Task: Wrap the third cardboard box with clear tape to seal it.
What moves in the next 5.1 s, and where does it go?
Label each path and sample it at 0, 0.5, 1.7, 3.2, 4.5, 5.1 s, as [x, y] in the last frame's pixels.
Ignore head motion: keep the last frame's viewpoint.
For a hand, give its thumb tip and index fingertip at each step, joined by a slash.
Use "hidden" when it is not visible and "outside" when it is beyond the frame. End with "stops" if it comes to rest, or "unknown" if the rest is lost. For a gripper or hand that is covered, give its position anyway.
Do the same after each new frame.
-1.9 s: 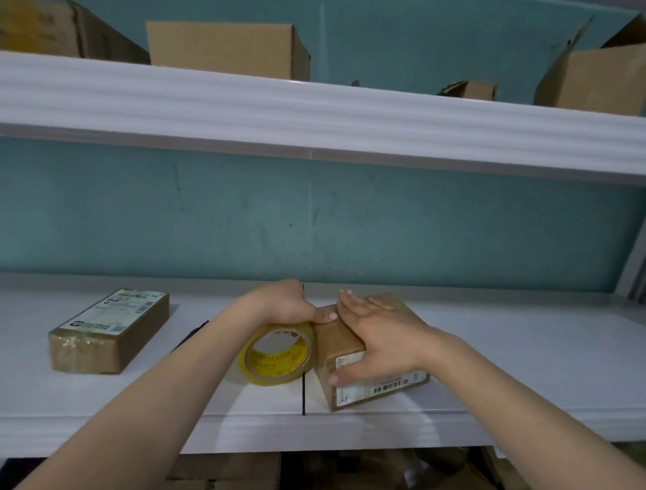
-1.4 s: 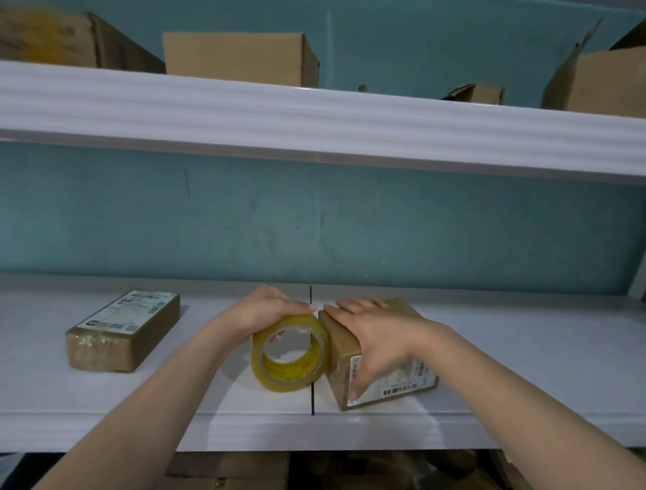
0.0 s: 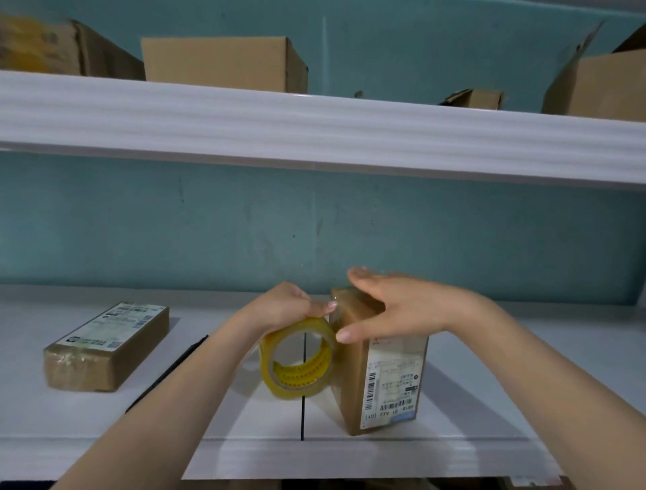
cardboard box with white and blue shipping label: [380, 362] [387, 362] [373, 366] [363, 377] [332, 344] [324, 346]
roll of clear tape with yellow core: [299, 358] [308, 356] [235, 374] [234, 374] [225, 327] [216, 310]
left hand: [342, 305]/[316, 317] [324, 308]/[324, 339] [285, 339]/[244, 345] [284, 340]/[248, 340] [266, 304]/[228, 297] [259, 296]/[216, 289]
right hand: [337, 347]/[342, 274] [371, 376]/[326, 279] [409, 386]/[393, 323] [313, 392]/[323, 290] [302, 354]/[316, 294] [290, 354]/[310, 294]

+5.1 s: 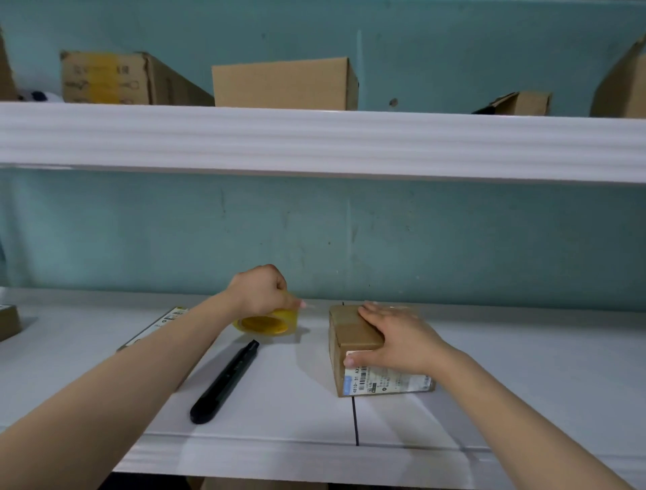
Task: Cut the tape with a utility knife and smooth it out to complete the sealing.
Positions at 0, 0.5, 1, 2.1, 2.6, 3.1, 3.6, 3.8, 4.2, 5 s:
cardboard box with white and blue shipping label: [380, 353] [348, 354] stops
roll of clear tape with yellow core: [266, 316] [260, 307] [255, 302] [248, 326] [238, 337] [233, 355] [233, 357] stops
black utility knife: [225, 382] [225, 382] [227, 382] [354, 305] [334, 318] [342, 317] [356, 315] [355, 316] [334, 330] [330, 325]
left hand: [305, 303]/[266, 295] [298, 294]/[264, 291] [289, 291]/[256, 287] [288, 311]/[251, 308] [279, 314]/[237, 314] [270, 323]/[244, 324] [267, 325]/[271, 327] stops
right hand: [342, 360]/[355, 301] [308, 356]/[307, 319] [208, 381]/[214, 357] [336, 319]/[337, 303] [307, 317]/[298, 304] [313, 317]/[297, 306] [329, 325]/[306, 322] [325, 319]/[307, 315] [303, 325]/[292, 315] [301, 313]/[295, 306]

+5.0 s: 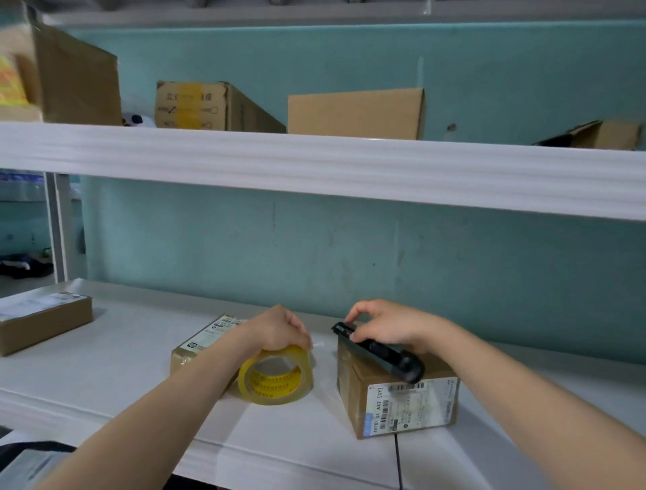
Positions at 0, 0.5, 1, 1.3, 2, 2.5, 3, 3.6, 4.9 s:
cardboard box with white and blue shipping label: [397, 390] [393, 394] [385, 376] stops
roll of clear tape with yellow core: [275, 375] [269, 374] [273, 363] [288, 350] [323, 343] [363, 339] [366, 359] [367, 341] [304, 381]
black utility knife: [378, 353] [397, 354] [372, 346] [444, 345] [504, 455] [518, 466] stops
left hand: [310, 346]/[312, 345] [305, 343]/[305, 343] [300, 325]/[299, 324] [318, 315]/[315, 314] [352, 306]/[354, 310] [396, 296]/[394, 298] [429, 304]/[387, 295] [397, 288]/[361, 295] [315, 347]/[287, 367]
right hand: [349, 336]/[341, 327] [362, 361]/[345, 357] [361, 319]/[362, 304] [434, 315]/[439, 298] [476, 400]/[497, 412] [402, 311]/[414, 275] [431, 323]/[431, 310] [449, 332]/[435, 309] [444, 369]/[436, 366]

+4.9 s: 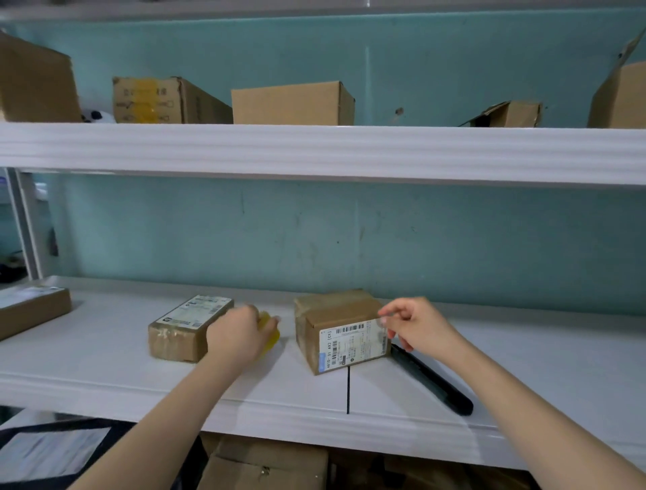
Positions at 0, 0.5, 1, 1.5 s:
roll of clear tape with yellow core: [262, 333] [259, 339] [245, 336] [245, 336]
left hand: [277, 311]/[252, 329] [276, 352]/[262, 340] [317, 330]/[305, 320] [348, 257]/[341, 264]
right hand: [384, 319]/[378, 317] [406, 332]/[403, 331] [380, 347]/[377, 306] [355, 322]/[378, 322]

